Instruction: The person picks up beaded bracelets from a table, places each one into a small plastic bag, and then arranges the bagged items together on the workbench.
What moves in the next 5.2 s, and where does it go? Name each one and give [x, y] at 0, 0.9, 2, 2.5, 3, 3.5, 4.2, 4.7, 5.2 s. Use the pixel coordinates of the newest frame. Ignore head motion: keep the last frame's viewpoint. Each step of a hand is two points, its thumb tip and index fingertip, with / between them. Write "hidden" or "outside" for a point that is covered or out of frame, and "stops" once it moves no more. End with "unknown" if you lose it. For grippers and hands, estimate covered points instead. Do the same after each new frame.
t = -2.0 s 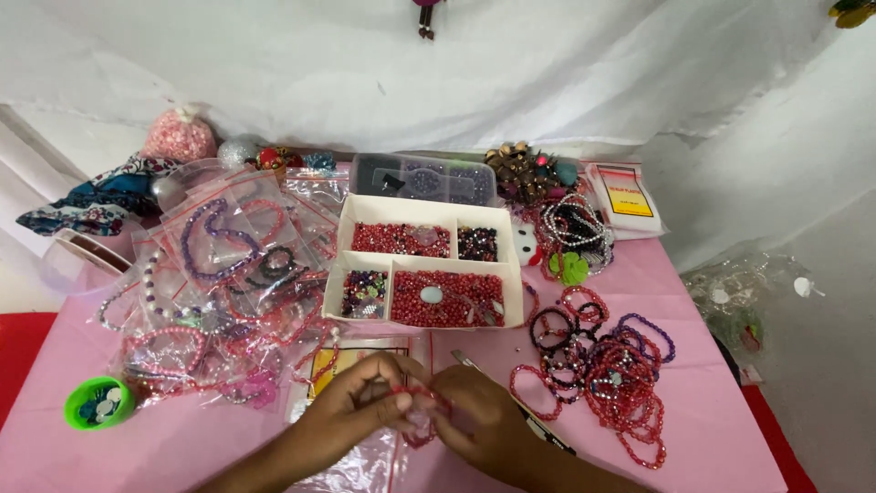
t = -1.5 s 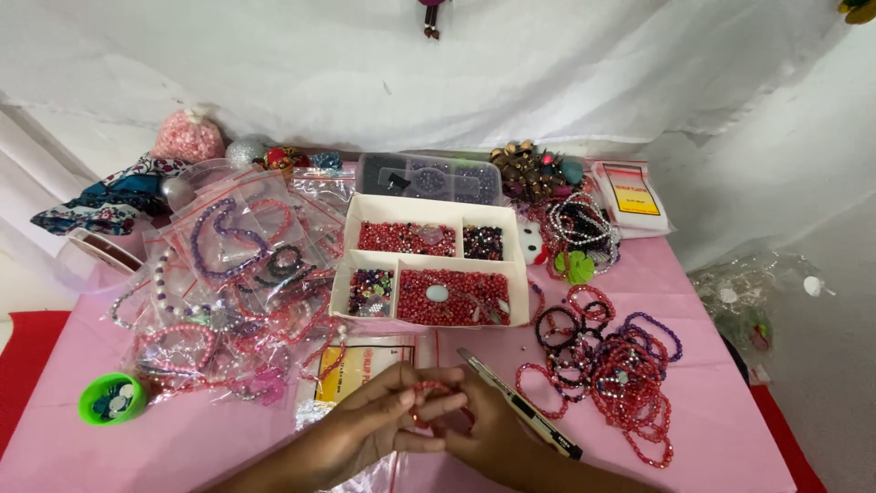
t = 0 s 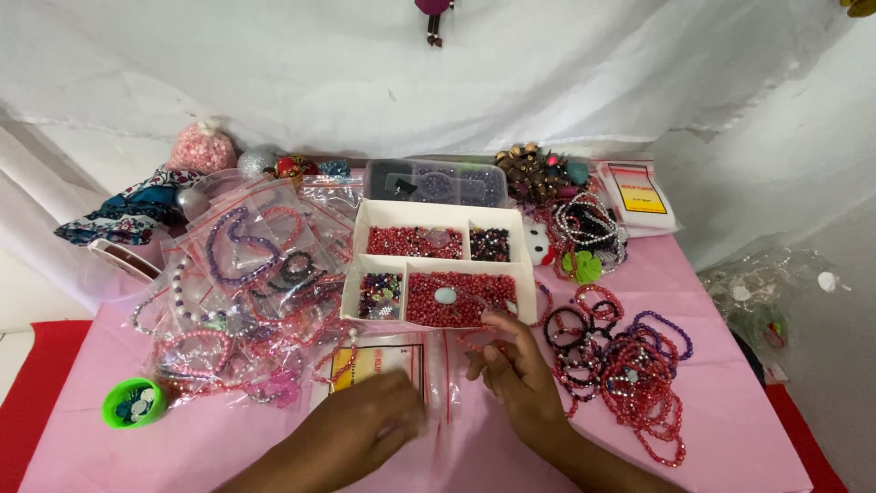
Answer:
long red beaded bracelet: [479, 349] [476, 371] [444, 384] [429, 410] [427, 412] [426, 390] [426, 387] [421, 407] [413, 439]
small clear zip bag: hidden [404, 401] [396, 418] [406, 440] [413, 441] [410, 423] [416, 409] [414, 419] [413, 426]
left hand: [423, 427]/[415, 431] [410, 382]/[408, 373] [407, 370]/[406, 359] [433, 392]/[431, 373] [431, 413]/[440, 417] [421, 391]/[428, 398] [423, 382]/[430, 378] [424, 387]/[430, 383] [429, 392]/[441, 386]
right hand: [488, 351]/[482, 321] [485, 360]/[469, 365] [451, 395]/[443, 358] [449, 391]/[435, 389] [453, 392]/[447, 376] [474, 358]/[467, 350] [481, 350]/[471, 335] [472, 362]/[462, 342] [455, 380]/[439, 374]

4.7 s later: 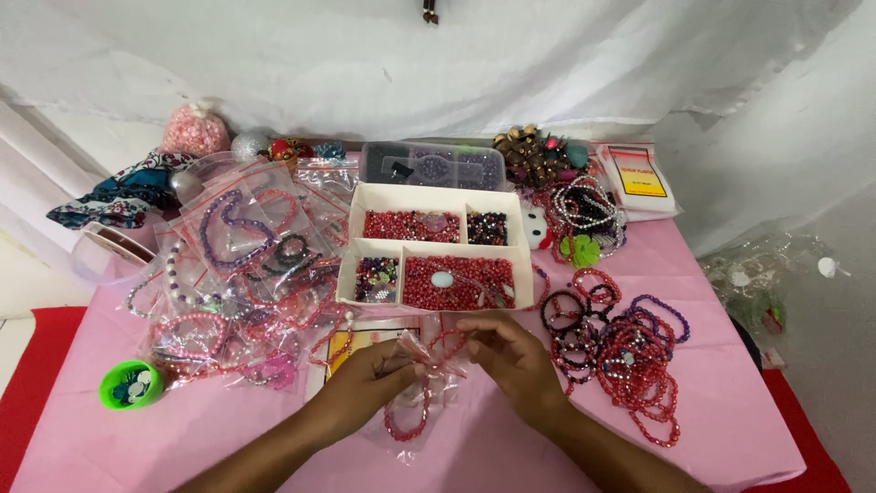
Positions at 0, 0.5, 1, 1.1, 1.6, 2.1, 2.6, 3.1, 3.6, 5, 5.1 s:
long red beaded bracelet: [418, 389] [409, 419] [403, 418] [405, 416] [410, 418] [419, 409] [408, 424] [433, 443] [407, 424] [175, 220] [208, 246]
small clear zip bag: [409, 400] [408, 406] [405, 401] [406, 399] [409, 405] [419, 399] [409, 410] [425, 435] [408, 410] [173, 212] [206, 240]
left hand: [420, 370]/[427, 366] [426, 374]/[437, 369] [416, 356]/[431, 353] [416, 352]/[432, 354] [415, 360]/[423, 353] [411, 357]/[418, 346] [412, 359]/[411, 364] [437, 396]/[429, 400] [411, 360]/[406, 367] [209, 227]/[145, 199] [222, 235]/[119, 198]
right hand: [468, 345]/[459, 326] [451, 362]/[435, 356] [445, 380]/[427, 357] [444, 379]/[438, 361] [451, 379]/[434, 375] [453, 369]/[442, 361] [459, 386]/[449, 374] [437, 395]/[443, 397] [449, 379]/[458, 388] [486, 335]/[485, 340] [486, 334]/[482, 344]

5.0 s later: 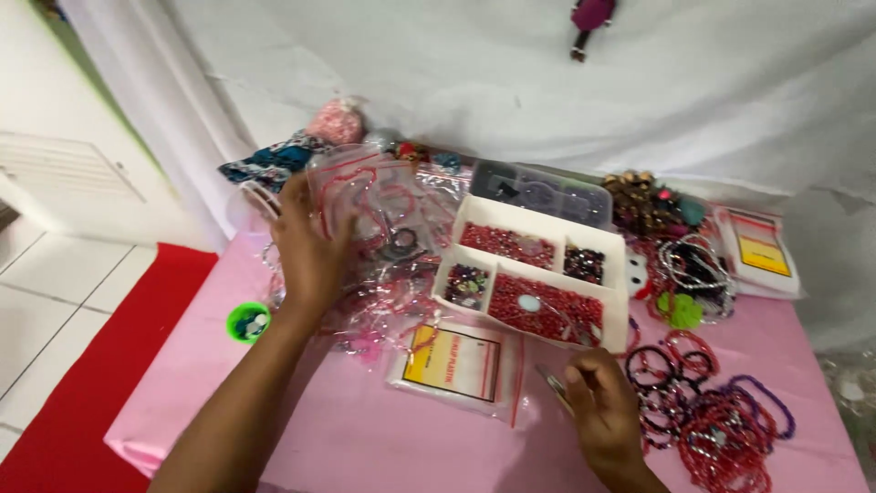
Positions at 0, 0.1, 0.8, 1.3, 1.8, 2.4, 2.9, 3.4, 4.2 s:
long red beaded bracelet: [352, 196] [371, 228] stops
small clear zip bag: [352, 189] [370, 222] stops
small clear zip bag: hidden hidden hidden hidden hidden [521, 396] [537, 368] [525, 381] [514, 384]
left hand: [351, 206]/[310, 172] [353, 215]/[288, 167] [428, 266]/[414, 233] [501, 421]/[517, 359] [499, 433]/[522, 360] [499, 437]/[523, 361] [494, 425]/[515, 350] [499, 420]/[513, 354] [471, 346]/[485, 327]
right hand: [573, 370]/[568, 375] [574, 370]/[565, 378] [563, 372]/[558, 381] [546, 394]/[524, 378] [520, 400]/[529, 412] [533, 398]/[552, 421] [553, 373]/[553, 357] [556, 391]/[550, 398] [553, 368]/[545, 360]

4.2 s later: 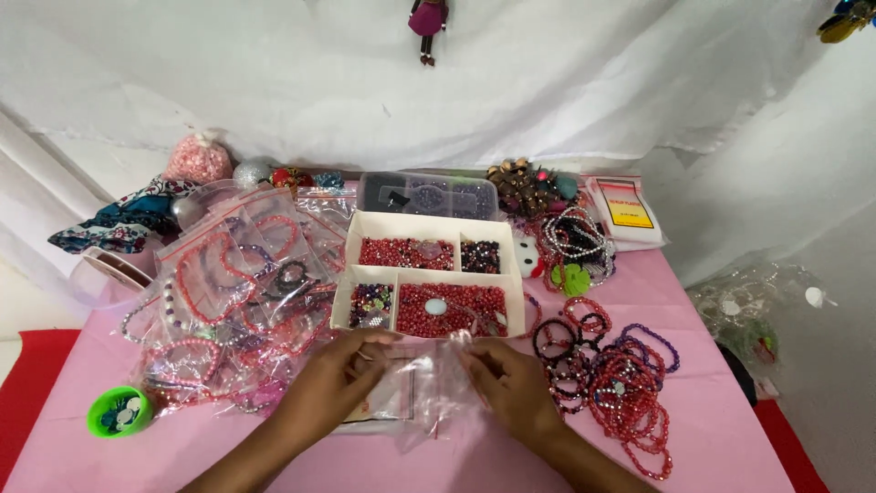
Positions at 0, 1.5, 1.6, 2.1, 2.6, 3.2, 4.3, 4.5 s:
small clear zip bag: [433, 388] [440, 410] [438, 399] [425, 395] [416, 384] [427, 387] [403, 391] [401, 390]
bunch of red beaded bracelets: [623, 392] [623, 392] [623, 392] [623, 392] [623, 392] [623, 392] [620, 369] [657, 338]
left hand: [382, 363]/[394, 339] [447, 458]/[430, 424] [439, 441]/[418, 430] [412, 399]/[406, 406] [407, 390]/[417, 356] [434, 447]/[425, 369] [395, 390]/[397, 394] [395, 389]/[397, 394]
right hand: [466, 361]/[460, 355] [446, 418]/[455, 416] [435, 432]/[451, 429] [458, 402]/[438, 406] [459, 402]/[423, 406] [437, 424]/[440, 355] [621, 378]/[611, 355] [668, 340]/[657, 324]

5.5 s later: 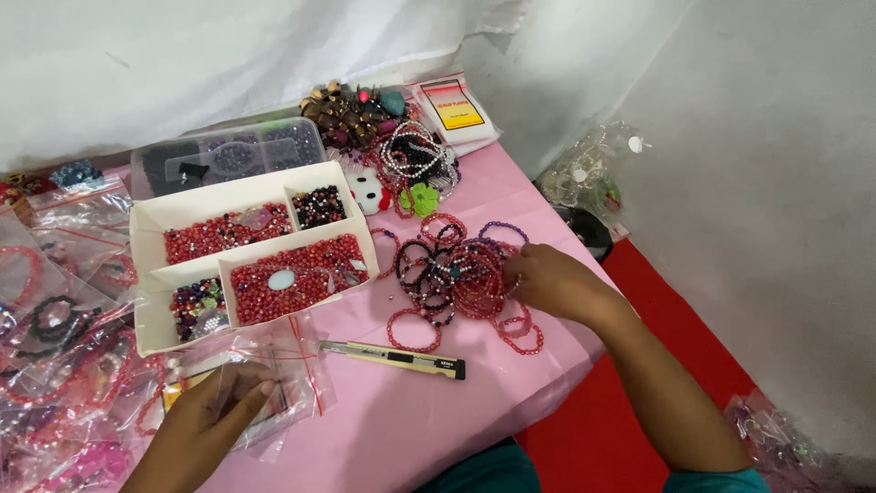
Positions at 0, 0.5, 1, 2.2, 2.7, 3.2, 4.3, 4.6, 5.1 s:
small clear zip bag: [275, 388] [277, 387] [285, 388] [264, 429] [264, 422] [257, 405] [264, 415] stops
silver beaded bracelet: hidden [518, 241] [350, 378] [289, 405] [277, 409] [279, 418] [266, 422] [262, 423] [257, 420]
cream and black utility knife: [396, 357] [396, 357] [396, 357] hidden [372, 354] [365, 357] [344, 403] [319, 400] [328, 401]
left hand: [267, 389]/[274, 395] [270, 390]/[265, 391] [291, 420]/[272, 355] [276, 407]/[281, 401] [266, 410]/[281, 401] [274, 424]/[291, 406] [279, 416]/[285, 414] [274, 417]/[279, 411] [268, 415]/[274, 413]
right hand: [518, 291]/[510, 295] [539, 219]/[534, 223] [363, 341]/[361, 356] [314, 383]/[307, 386] [366, 363]/[380, 355] [331, 385]/[326, 387] [309, 383]/[316, 388] [310, 410]/[318, 401] [302, 410]/[333, 423]

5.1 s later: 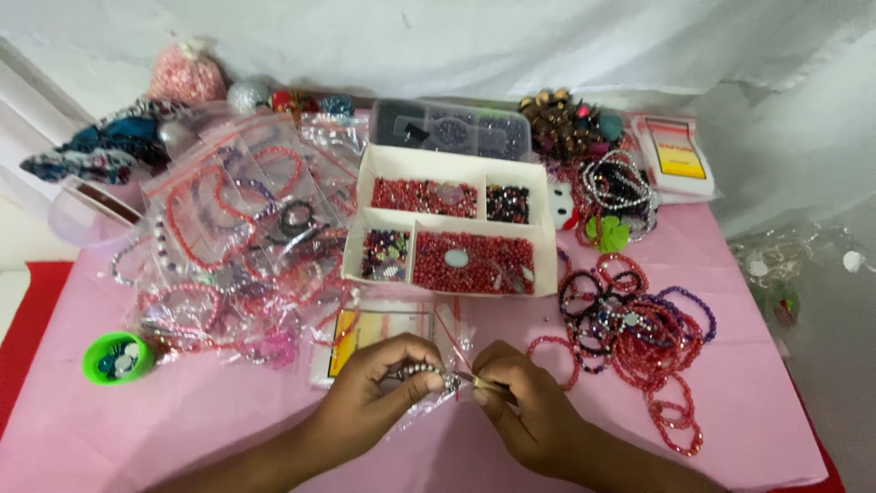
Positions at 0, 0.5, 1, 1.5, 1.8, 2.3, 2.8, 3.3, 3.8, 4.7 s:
silver beaded bracelet: [427, 375] [428, 382] [427, 381] [424, 379] [423, 377] [431, 366] [436, 365] [464, 352] [504, 311] [480, 338]
cream and black utility knife: [498, 392] [505, 393] [506, 394] [502, 392] [504, 394] [531, 362] [546, 351] [636, 392] stops
left hand: [441, 377]/[440, 376] [442, 385]/[436, 379] [439, 381]/[435, 382] [437, 379]/[432, 382] [437, 376]/[431, 383] [428, 364]/[437, 352] [432, 369]/[435, 352] [433, 355]/[437, 326] [419, 355]/[439, 340] [433, 365]/[431, 349]
right hand: [475, 388]/[485, 412] [484, 391]/[480, 385] [480, 392]/[484, 382] [475, 390]/[480, 379] [473, 392]/[477, 387] [488, 362]/[490, 337] [511, 346]/[507, 334] [483, 358]/[485, 357] [529, 310]/[514, 302] [501, 327]/[478, 307]

